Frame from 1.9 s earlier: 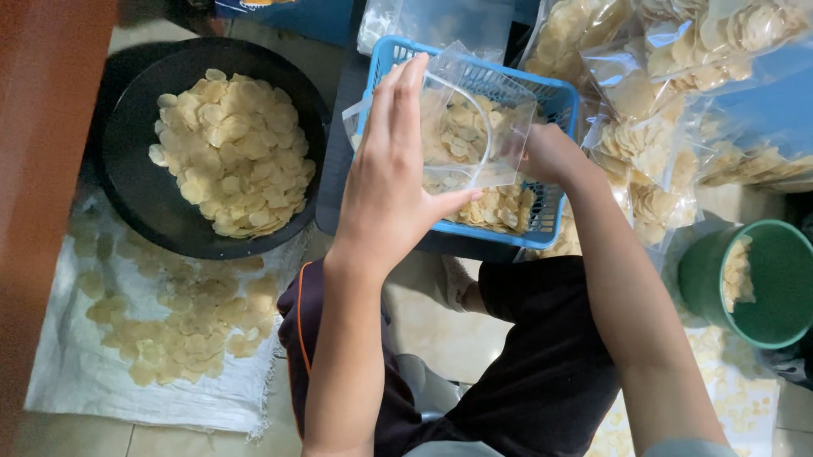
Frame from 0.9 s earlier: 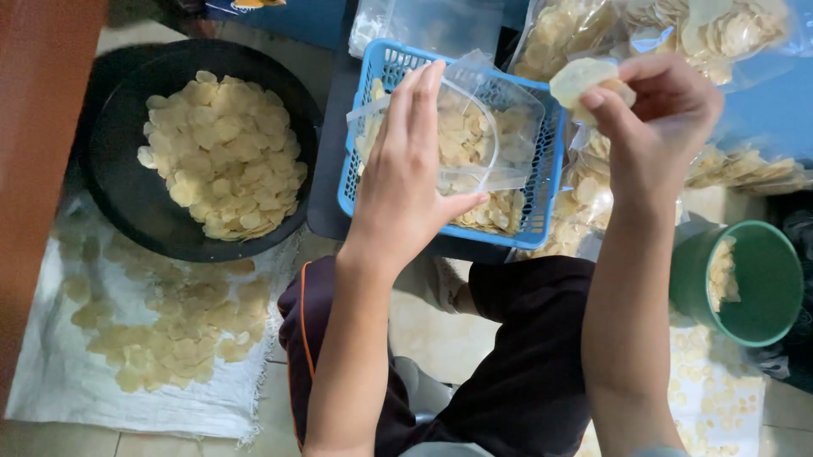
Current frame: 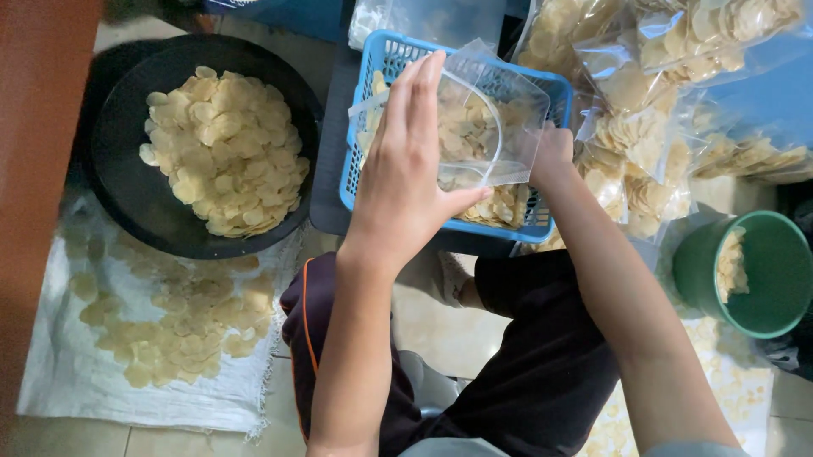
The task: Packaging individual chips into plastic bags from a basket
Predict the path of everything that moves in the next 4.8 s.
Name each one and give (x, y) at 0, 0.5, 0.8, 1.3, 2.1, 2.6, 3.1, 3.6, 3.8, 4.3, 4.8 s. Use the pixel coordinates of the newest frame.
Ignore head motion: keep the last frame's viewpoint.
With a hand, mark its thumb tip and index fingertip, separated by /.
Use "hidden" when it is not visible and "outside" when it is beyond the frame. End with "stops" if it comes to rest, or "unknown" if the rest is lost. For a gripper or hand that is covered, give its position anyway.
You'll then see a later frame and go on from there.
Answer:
right hand: (527, 151)/(532, 149) (527, 147)/(534, 146) (521, 149)/(529, 151) (510, 156)/(519, 157) (520, 187)/(522, 166) (526, 118)/(540, 111) (545, 97)/(554, 97) (458, 189)/(458, 173) (464, 160)/(464, 144) (485, 158)/(488, 152) (473, 160)/(482, 157)

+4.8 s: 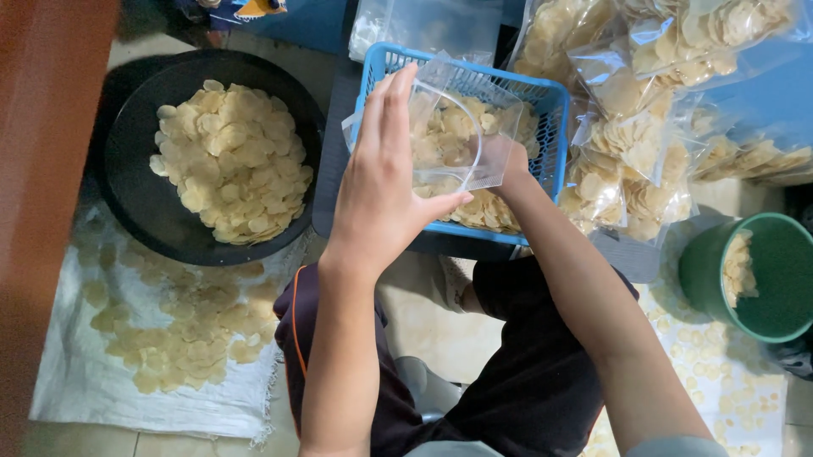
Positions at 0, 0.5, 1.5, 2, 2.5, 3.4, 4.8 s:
right hand: (473, 166)/(482, 162) (471, 147)/(476, 142) (494, 160)/(499, 147) (511, 127)/(537, 93) (475, 188)/(483, 165) (463, 180)/(468, 172) (512, 117)/(515, 116)

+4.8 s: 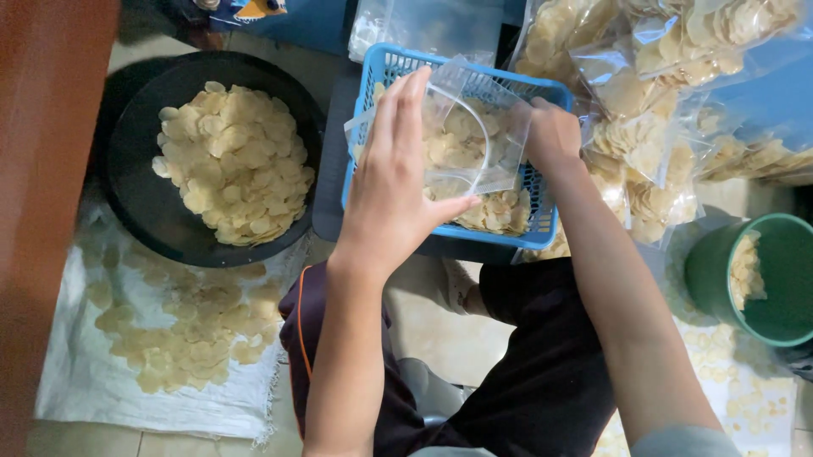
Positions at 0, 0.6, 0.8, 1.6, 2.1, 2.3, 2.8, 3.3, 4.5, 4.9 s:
clear plastic zip bag: (448, 131) (451, 132) (452, 133) (446, 132) (447, 130) (447, 128) (444, 129) (439, 128) (487, 136) (480, 149)
left hand: (473, 198)/(425, 67) (474, 197)/(429, 70) (473, 198)/(431, 73) (472, 198)/(421, 70) (473, 199)/(419, 67) (470, 198)/(420, 64) (467, 198)/(417, 67) (462, 196)/(412, 67) (492, 187)/(476, 72) (475, 204)/(473, 92)
right hand: (519, 121)/(522, 119) (555, 93)/(562, 89) (548, 108)/(552, 102) (520, 115)/(524, 113) (456, 181)/(443, 170) (495, 168)/(497, 161) (476, 150)/(475, 132) (483, 144)/(487, 141) (528, 147)/(532, 141) (467, 196)/(473, 189)

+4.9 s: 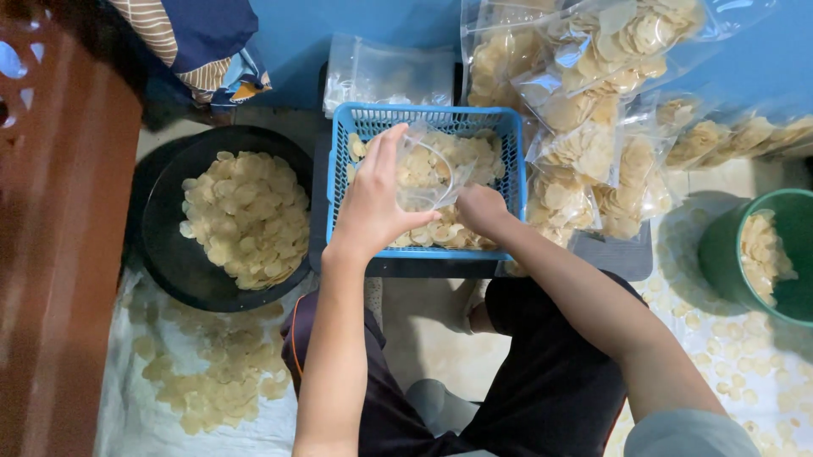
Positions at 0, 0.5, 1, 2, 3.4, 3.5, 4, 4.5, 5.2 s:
left hand: (434, 217)/(407, 125) (430, 213)/(403, 118) (433, 218)/(396, 111) (435, 215)/(405, 118) (431, 217)/(397, 120) stops
right hand: (461, 215)/(466, 208) (440, 215)/(453, 209) (449, 231)/(446, 218) (498, 119)/(494, 122) (449, 218)/(457, 215) (441, 223)/(456, 213) (448, 216)/(449, 218) (488, 132)/(501, 108) (454, 216)/(471, 204)

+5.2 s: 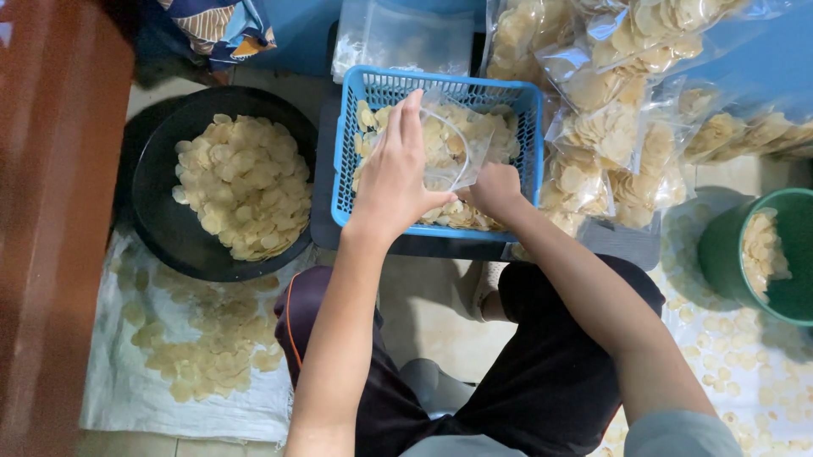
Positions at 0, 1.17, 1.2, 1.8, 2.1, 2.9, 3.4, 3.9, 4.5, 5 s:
right hand: (463, 197)/(482, 186) (480, 184)/(487, 181) (480, 179)/(488, 177) (504, 90)/(501, 80) (491, 146)/(505, 112) (497, 166)/(488, 161) (456, 173)/(447, 167) (463, 175)/(446, 170) (453, 187)/(453, 169) (455, 153)/(447, 105)

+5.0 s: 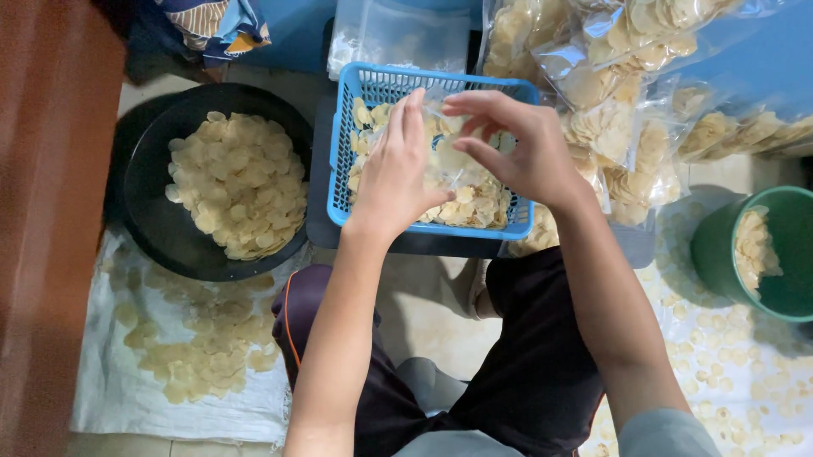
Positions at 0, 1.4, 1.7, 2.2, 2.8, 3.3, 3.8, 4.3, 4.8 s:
left hand: (447, 194)/(417, 91) (445, 192)/(409, 85) (443, 191)/(407, 85) (445, 192)/(413, 86) (443, 193)/(407, 85) stops
right hand: (455, 150)/(448, 101) (451, 198)/(454, 183) (453, 187)/(457, 169) (508, 108)/(516, 87) (491, 136)/(490, 128) (484, 124)/(486, 120) (454, 137)/(450, 126) (468, 103)/(467, 98) (505, 58)/(503, 61)

